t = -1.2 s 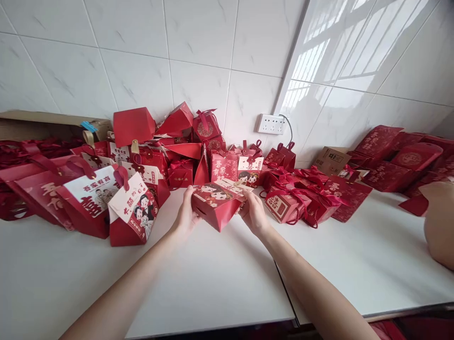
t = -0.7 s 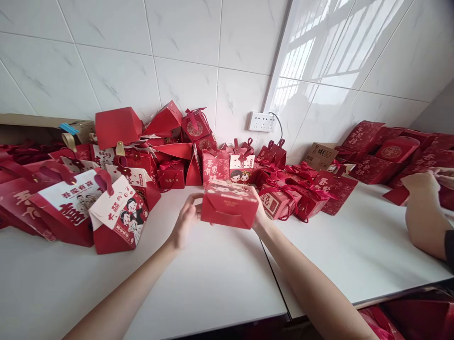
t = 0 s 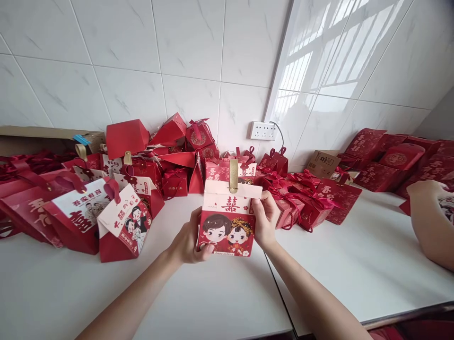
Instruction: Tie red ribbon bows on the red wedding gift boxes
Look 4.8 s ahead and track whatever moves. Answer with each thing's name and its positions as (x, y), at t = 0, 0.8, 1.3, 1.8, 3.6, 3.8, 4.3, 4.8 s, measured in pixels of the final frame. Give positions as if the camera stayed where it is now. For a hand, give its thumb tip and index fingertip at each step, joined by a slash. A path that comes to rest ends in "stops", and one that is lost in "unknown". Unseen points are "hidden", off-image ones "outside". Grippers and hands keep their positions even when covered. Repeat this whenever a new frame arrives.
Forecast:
red gift box with cartoon couple and gold loop: (228, 221) (222, 215) (226, 218) (259, 241) hidden hidden hidden hidden
red gift box with bride and groom print: (125, 226) (125, 226) (125, 226) (125, 226) (125, 226) (125, 226) (143, 234) (210, 234)
left hand: (213, 243)/(210, 210) (218, 236)/(197, 204) (207, 203)/(222, 218) (239, 256)/(244, 234) (232, 253)/(236, 258) (221, 241)/(228, 242) (130, 225)/(132, 219) (207, 218)/(210, 212)
right hand: (256, 198)/(255, 206) (238, 199)/(235, 196) (239, 207)/(235, 207) (276, 245)/(264, 237) unknown

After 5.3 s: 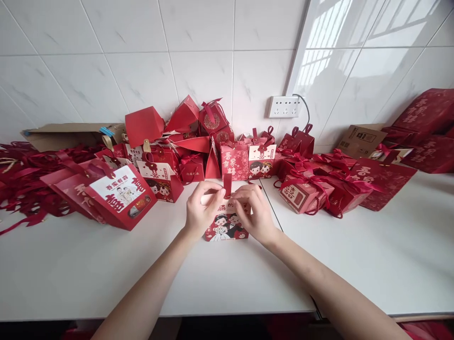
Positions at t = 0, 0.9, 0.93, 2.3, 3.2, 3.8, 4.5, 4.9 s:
red gift box with bride and groom print: (226, 220) (227, 223) (227, 224) (230, 226) (230, 228) (245, 206) (248, 189) (249, 198)
left hand: (223, 191)/(221, 190) (225, 196)/(230, 189) (225, 197)/(231, 189) (228, 198)/(233, 187) (226, 198)/(233, 187) (234, 215)/(221, 176) (233, 206)/(230, 189) (230, 215)/(218, 184)
right hand: (237, 202)/(233, 201) (238, 203)/(234, 205) (238, 203)/(234, 203) (239, 200)/(236, 200) (238, 201)/(235, 202) (269, 183)/(271, 185) (272, 177)/(284, 165) (262, 185)/(267, 169)

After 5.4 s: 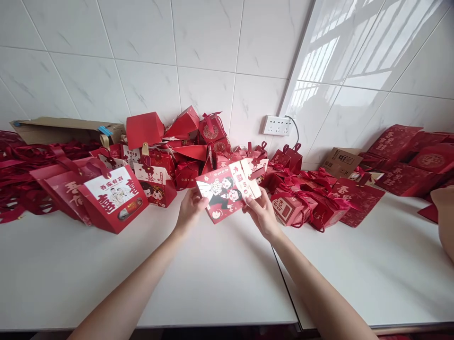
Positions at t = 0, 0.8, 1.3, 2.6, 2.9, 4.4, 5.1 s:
red gift box with bride and groom print: (227, 192) (231, 200) (235, 217) (241, 206) (238, 197) hidden hidden
left hand: (210, 197)/(205, 191) (212, 194)/(217, 203) (225, 216)/(226, 211) (225, 228)/(221, 194) (221, 217)/(214, 190) unknown
right hand: (247, 195)/(250, 188) (260, 188)/(256, 196) (259, 201)/(267, 186) (265, 193)/(270, 185) (264, 192)/(261, 187) unknown

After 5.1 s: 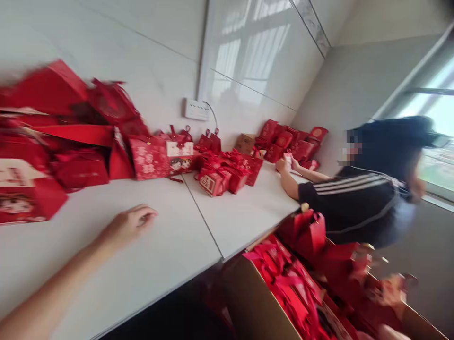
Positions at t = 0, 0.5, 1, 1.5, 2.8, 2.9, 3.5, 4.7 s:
red gift box with cartoon couple and red loop: (21, 192) (21, 192) outside (85, 184) (146, 227) stops
left hand: (154, 213)/(155, 216) (98, 197)/(99, 185) (20, 196)/outside (57, 193)/(62, 182) (139, 204)/(153, 190) (139, 204)/(153, 189) (143, 205)/(154, 187) (145, 204)/(155, 186)

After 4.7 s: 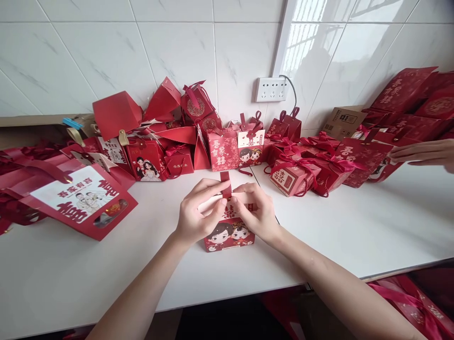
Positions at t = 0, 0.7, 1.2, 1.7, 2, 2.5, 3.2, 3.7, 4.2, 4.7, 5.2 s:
left hand: (224, 199)/(233, 182) (223, 199)/(233, 182) (223, 199)/(233, 183) (224, 198)/(233, 182) (223, 198)/(233, 182) (224, 200)/(227, 177) (225, 200)/(220, 183) (224, 199)/(221, 186) (224, 198)/(231, 197) (224, 200)/(232, 189) (224, 199)/(232, 188)

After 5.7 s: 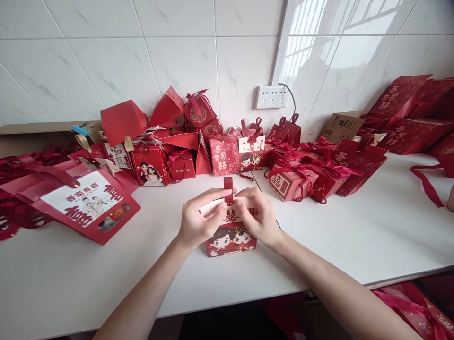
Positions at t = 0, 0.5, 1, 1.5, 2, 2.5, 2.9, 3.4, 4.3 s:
red gift box with cartoon couple and red loop: (231, 230) (231, 229) (231, 230) (232, 230) (249, 188) (249, 189) (230, 190) (237, 198) (234, 214)
left hand: (226, 203)/(233, 192) (226, 204)/(233, 193) (226, 205)/(233, 192) (225, 205)/(232, 193) (232, 205)/(219, 178) (231, 211)/(215, 178) (202, 177)/(213, 182) (199, 186)/(217, 181) (226, 204)/(224, 204)
right hand: (238, 202)/(239, 204) (238, 203)/(239, 203) (238, 202)/(239, 203) (243, 201)/(236, 201) (282, 169)/(279, 167) (276, 168)/(274, 161) (249, 179)/(242, 177) (249, 177)/(242, 181) (243, 186)/(245, 192)

